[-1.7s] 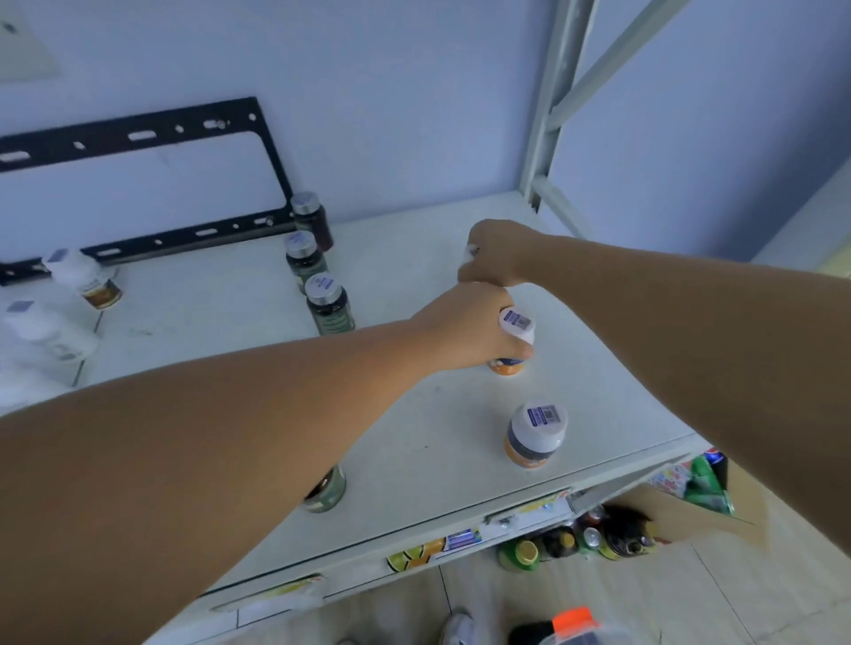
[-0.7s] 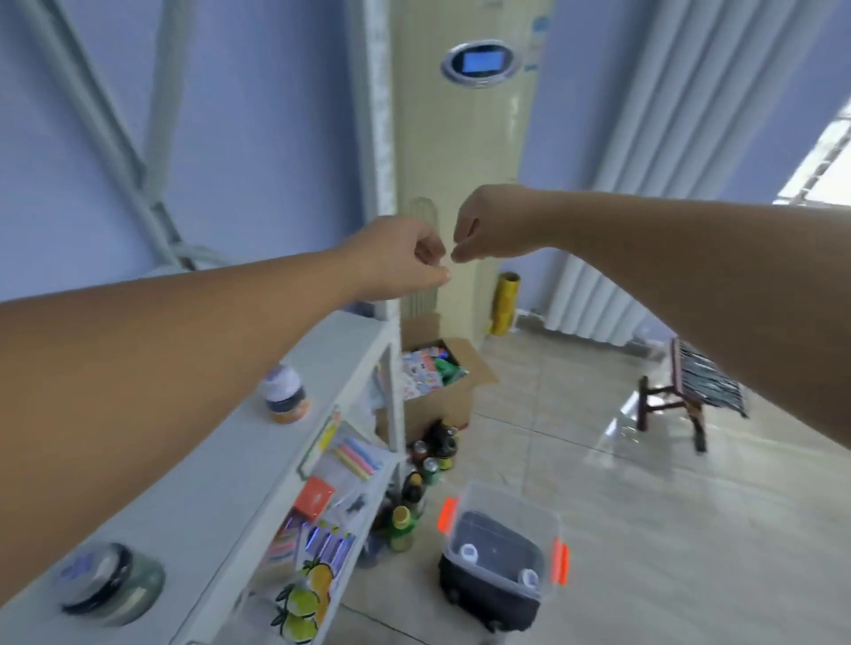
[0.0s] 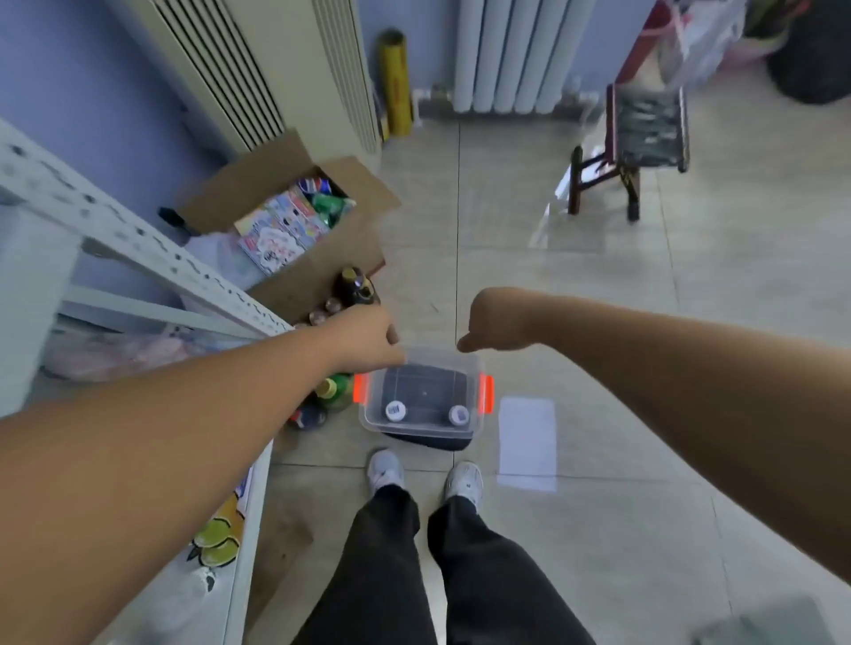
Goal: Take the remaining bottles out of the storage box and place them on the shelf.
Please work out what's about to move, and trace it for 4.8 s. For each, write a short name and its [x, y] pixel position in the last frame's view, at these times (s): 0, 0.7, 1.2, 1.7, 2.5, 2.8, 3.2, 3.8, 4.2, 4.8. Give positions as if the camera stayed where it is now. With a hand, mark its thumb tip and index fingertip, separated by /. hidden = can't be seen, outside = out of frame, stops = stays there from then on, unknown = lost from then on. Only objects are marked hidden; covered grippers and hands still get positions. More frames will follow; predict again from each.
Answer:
white bottle with orange and blue label: [459, 415] [447, 413] [439, 412] [448, 319] hidden hidden hidden outside outside outside
white bottle with orange and blue label: [395, 411] [403, 408] [409, 405] [410, 316] hidden hidden hidden outside outside outside
left hand: [406, 360]/[399, 352] [412, 414]/[400, 411] [408, 413]/[401, 398] [424, 335]/[412, 325] unknown
right hand: [456, 344]/[493, 345] [435, 408]/[442, 405] [441, 417]/[445, 406] [435, 337]/[444, 331] unknown

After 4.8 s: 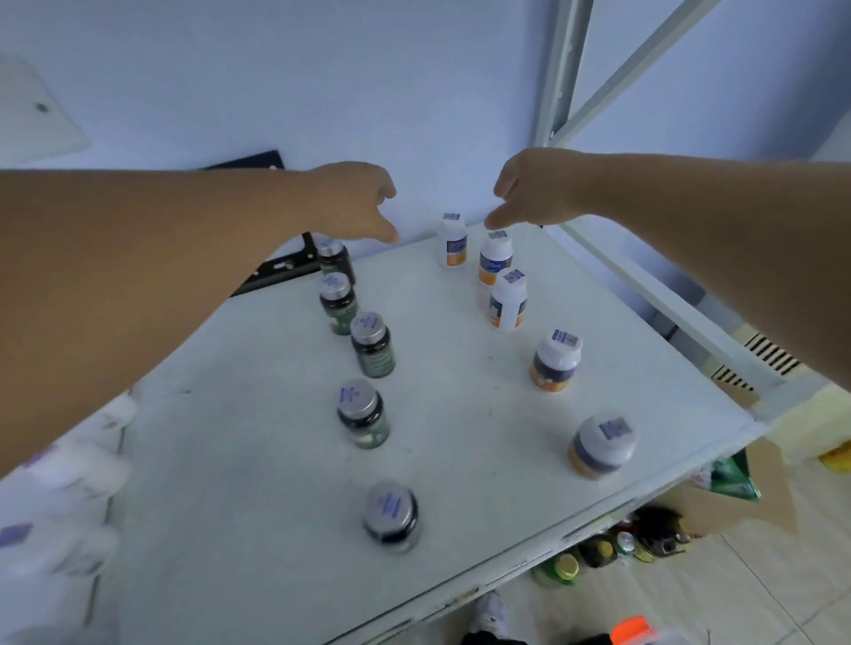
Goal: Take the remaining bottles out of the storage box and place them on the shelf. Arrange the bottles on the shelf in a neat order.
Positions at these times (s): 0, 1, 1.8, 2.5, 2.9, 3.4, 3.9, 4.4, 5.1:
left hand: [401, 234]/[390, 190] outside unknown
right hand: [484, 213]/[528, 216] outside unknown

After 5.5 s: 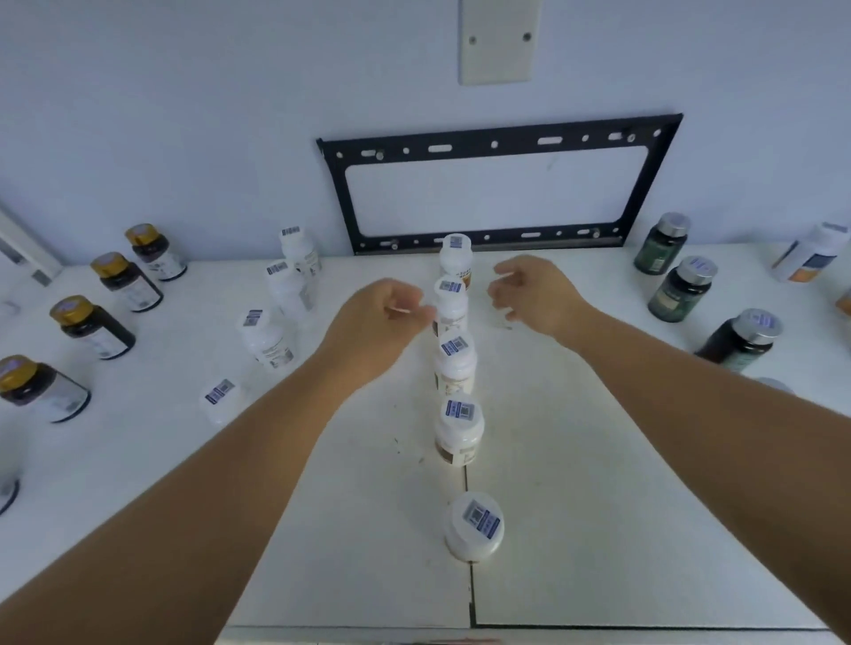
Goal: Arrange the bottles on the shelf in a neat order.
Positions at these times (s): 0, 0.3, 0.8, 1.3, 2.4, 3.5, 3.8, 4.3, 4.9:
white bottle with orange and blue label: [844, 302] [844, 302] [844, 302] [844, 302] [844, 302] [844, 302] [844, 302] [844, 302] outside
dark green bottle with silver cap: [774, 386] [774, 386] [774, 386] [774, 386] [749, 415] [736, 418] stops
dark green bottle with silver cap: [739, 339] [739, 339] [739, 339] [739, 339] [690, 333] [669, 348] stops
dark green bottle with silver cap: [661, 243] [661, 243] [661, 243] [661, 243] [661, 243] [661, 243] [662, 234] [675, 236] [692, 239]
left hand: [433, 304]/[423, 295] [454, 293]/[441, 275] [461, 269]/[447, 256] [704, 331]/[689, 293] [764, 444]/[764, 392] [663, 326]/[663, 305] [659, 320]/[655, 299] [770, 257]/[773, 231] outside
right hand: [493, 292]/[495, 276] [475, 293]/[481, 287] [506, 252]/[501, 258] [793, 237]/[781, 230] [711, 364]/[711, 342] [692, 275]/[694, 263] [665, 260]/[693, 260] [802, 193]/[792, 180] outside

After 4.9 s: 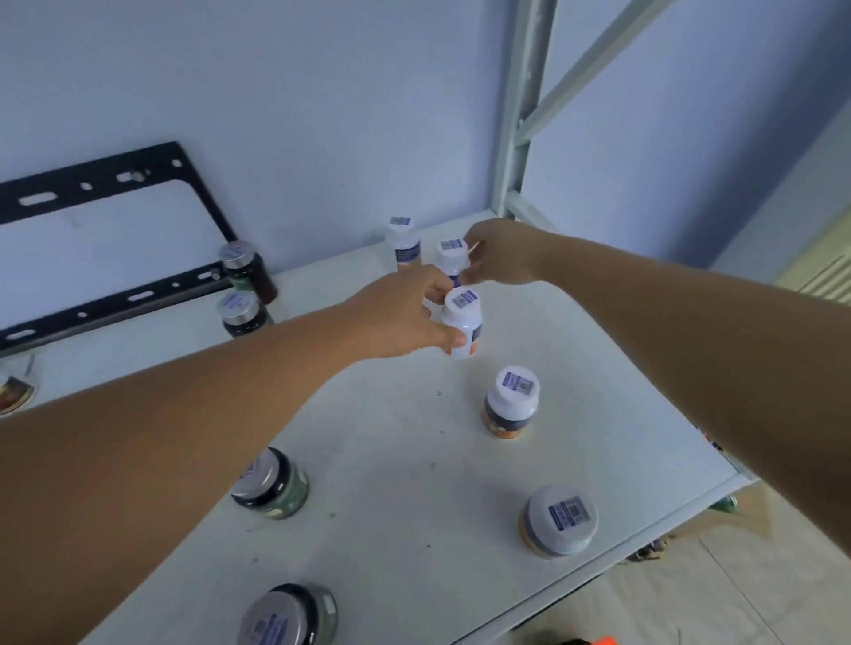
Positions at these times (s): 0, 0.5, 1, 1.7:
white bottle with orange and blue label: [511, 402] [511, 402] [511, 402] [494, 406]
white bottle with orange and blue label: [452, 261] [423, 261] stops
left hand: [466, 340]/[457, 291] [457, 333]/[458, 305] [454, 354]/[445, 293] [461, 344]/[462, 293]
right hand: [458, 280]/[466, 259] [431, 281]/[447, 276] [548, 395]/[527, 372] [520, 431]/[506, 391]

